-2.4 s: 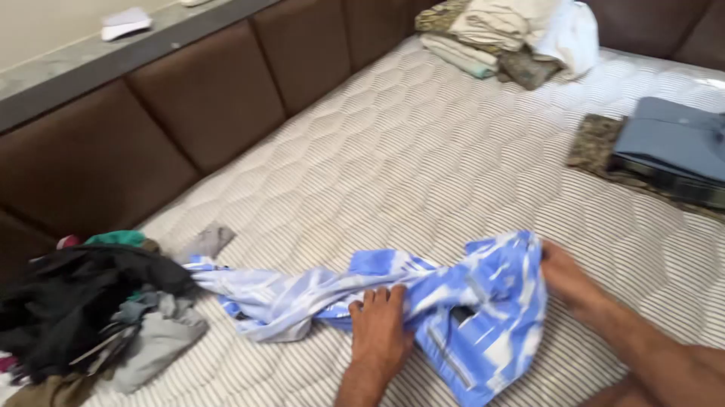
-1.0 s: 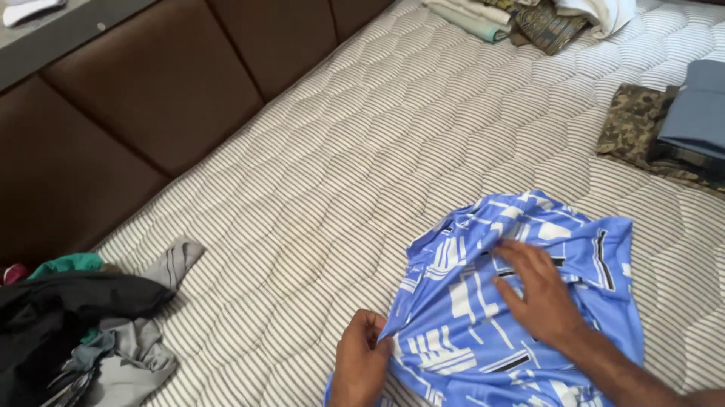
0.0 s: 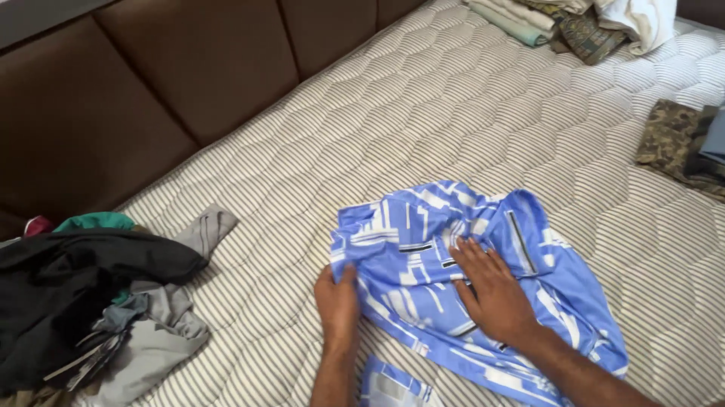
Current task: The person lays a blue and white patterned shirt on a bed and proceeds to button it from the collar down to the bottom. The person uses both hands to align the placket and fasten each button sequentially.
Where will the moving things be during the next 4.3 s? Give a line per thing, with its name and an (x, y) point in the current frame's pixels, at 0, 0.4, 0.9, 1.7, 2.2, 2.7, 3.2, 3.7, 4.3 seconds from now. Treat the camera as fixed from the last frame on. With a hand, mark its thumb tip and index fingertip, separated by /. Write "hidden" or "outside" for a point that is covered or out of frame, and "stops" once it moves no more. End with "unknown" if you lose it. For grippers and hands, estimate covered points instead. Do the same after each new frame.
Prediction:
blue and white patterned shirt: (470, 283) (490, 296) (498, 301) (506, 305) (482, 255) (491, 284) (499, 295) (493, 313) (499, 286)
left hand: (349, 266)/(353, 261) (409, 268)/(397, 250) (404, 272)/(405, 264) (422, 273)/(402, 243) (423, 259)/(393, 223) (427, 269)/(399, 235) (428, 273)/(401, 236) (429, 278)/(399, 239) (433, 268)/(401, 227)
right hand: (455, 283)/(453, 246) (461, 268)/(455, 246) (487, 245)/(470, 255) (474, 208)/(452, 223) (464, 198)/(442, 214) (472, 217)/(451, 235) (465, 239)/(450, 236) (464, 255)/(447, 240) (467, 236)/(453, 234)

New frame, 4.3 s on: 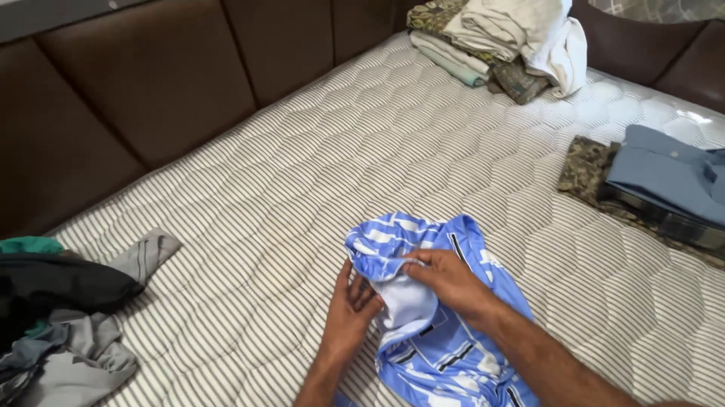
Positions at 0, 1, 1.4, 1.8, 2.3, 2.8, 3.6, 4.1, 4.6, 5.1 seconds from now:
blue and white patterned shirt: (436, 317) (441, 261) (391, 278) (404, 287) (395, 337) (384, 309) (377, 314) (383, 309) (369, 313) (374, 314)
left hand: (378, 302)/(348, 261) (369, 241)/(374, 238) (245, 231)/(235, 223) (222, 281)/(208, 262) (280, 320)/(274, 317) (251, 285)/(235, 286) (241, 282)/(255, 279) (235, 279)/(231, 281) (253, 292)/(236, 262) (229, 280)/(250, 286)
right hand: (405, 269)/(393, 268) (458, 184)/(426, 193) (493, 184)/(479, 194) (554, 188)/(547, 191) (488, 269)/(480, 273) (527, 197)/(532, 213) (531, 232)/(512, 232) (522, 224)/(507, 233) (508, 226)/(497, 230) (513, 234)/(499, 237)

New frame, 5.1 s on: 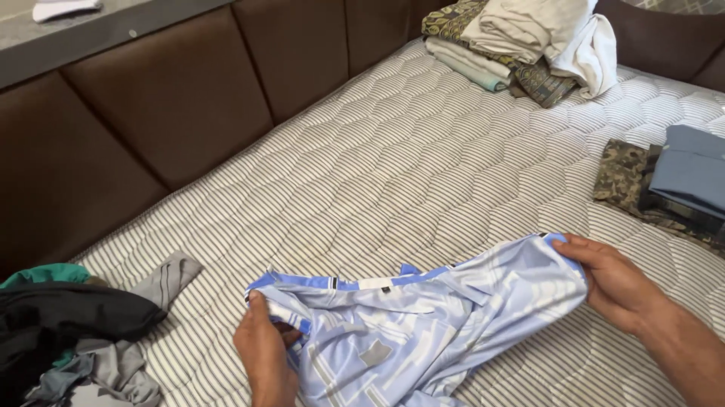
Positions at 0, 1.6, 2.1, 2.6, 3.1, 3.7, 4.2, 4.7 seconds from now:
blue and white patterned shirt: (408, 328) (390, 248) (402, 268) (403, 284) (401, 279) (397, 281) (411, 294) (412, 315)
left hand: (257, 293)/(277, 298) (307, 280)/(308, 270) (334, 281)/(335, 274) (344, 279)/(350, 275) (382, 289)/(373, 274) (400, 290)/(395, 302) (436, 325)/(418, 326) (429, 349)/(422, 343)
right hand: (560, 240)/(543, 242) (491, 244)/(486, 237) (480, 264)/(474, 264) (469, 264)/(459, 267) (440, 288)/(440, 284) (428, 310)/(437, 307) (453, 319)/(454, 301) (451, 348)/(448, 343)

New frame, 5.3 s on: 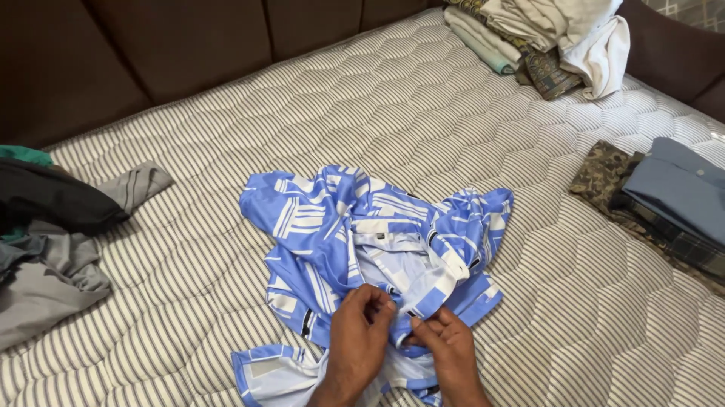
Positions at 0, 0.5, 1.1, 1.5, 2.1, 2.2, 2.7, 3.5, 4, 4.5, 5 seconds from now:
blue and white patterned shirt: (379, 280) (379, 279) (375, 228) (373, 218) (372, 227) (371, 228) (374, 231) (363, 204) (363, 209) stops
left hand: (391, 304)/(387, 304) (382, 282)/(376, 280) (364, 189)/(359, 187) (357, 187)/(353, 188) (359, 197)/(354, 195) (363, 204)/(358, 201) (348, 209)/(341, 206) (339, 198)/(337, 202) (334, 210)/(336, 214) stops
right hand: (415, 321)/(413, 310) (417, 297)/(420, 294) (387, 204)/(392, 193) (386, 202)/(392, 195) (383, 207)/(383, 208) (383, 210)/(381, 211) (388, 219)/(391, 222) (356, 196)/(356, 193) (348, 216)/(349, 217) (353, 215)/(351, 214) (350, 222)/(348, 218)

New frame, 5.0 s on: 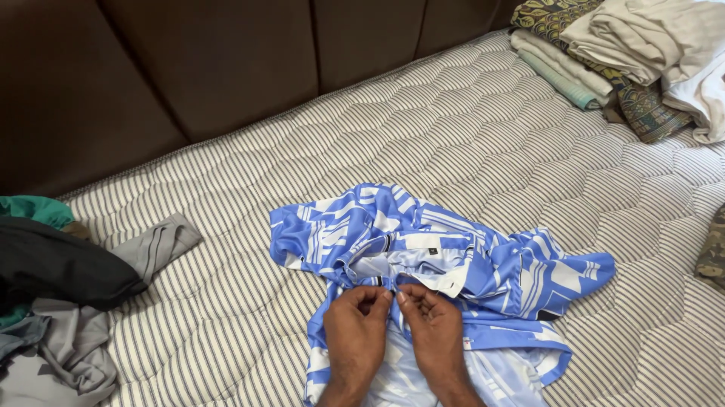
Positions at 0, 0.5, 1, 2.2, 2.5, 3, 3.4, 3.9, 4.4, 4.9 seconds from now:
left hand: (386, 294)/(383, 294) (386, 290)/(386, 295) (384, 294)/(387, 301) (383, 300)/(387, 307) (381, 289)/(383, 283) (387, 328)/(369, 325) (391, 332)/(373, 318) (384, 327)/(385, 328) (397, 329)/(395, 330) (392, 313)/(387, 324)
right hand: (401, 300)/(398, 293) (404, 301)/(398, 287) (396, 303)/(393, 289) (394, 309)/(390, 290) (428, 305)/(422, 294) (421, 337)/(430, 321) (441, 310)/(437, 306) (418, 333)/(419, 328) (424, 328)/(425, 322) (414, 321)/(417, 318)

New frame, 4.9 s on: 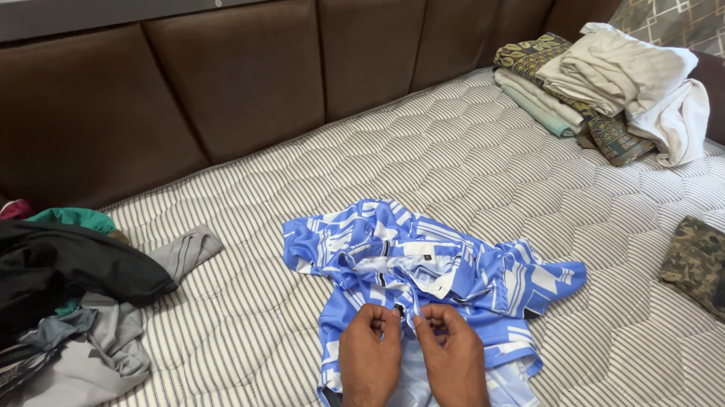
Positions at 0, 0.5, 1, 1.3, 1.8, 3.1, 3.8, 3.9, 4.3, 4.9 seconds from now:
left hand: (396, 311)/(391, 321) (406, 317)/(403, 329) (416, 328)/(411, 338) (416, 334)/(413, 342) (415, 331)/(418, 342) (409, 309)/(410, 317) (414, 318)/(414, 335) (414, 320)/(413, 337) (434, 331)/(430, 338) (425, 316)/(430, 322)
right hand: (415, 319)/(418, 317) (420, 325)/(424, 320) (432, 339)/(435, 330) (431, 349)/(431, 337) (426, 339)/(425, 326) (425, 325)/(424, 311) (424, 336)/(425, 324) (425, 340)/(427, 326) (438, 345)/(439, 329) (444, 328)/(440, 316)

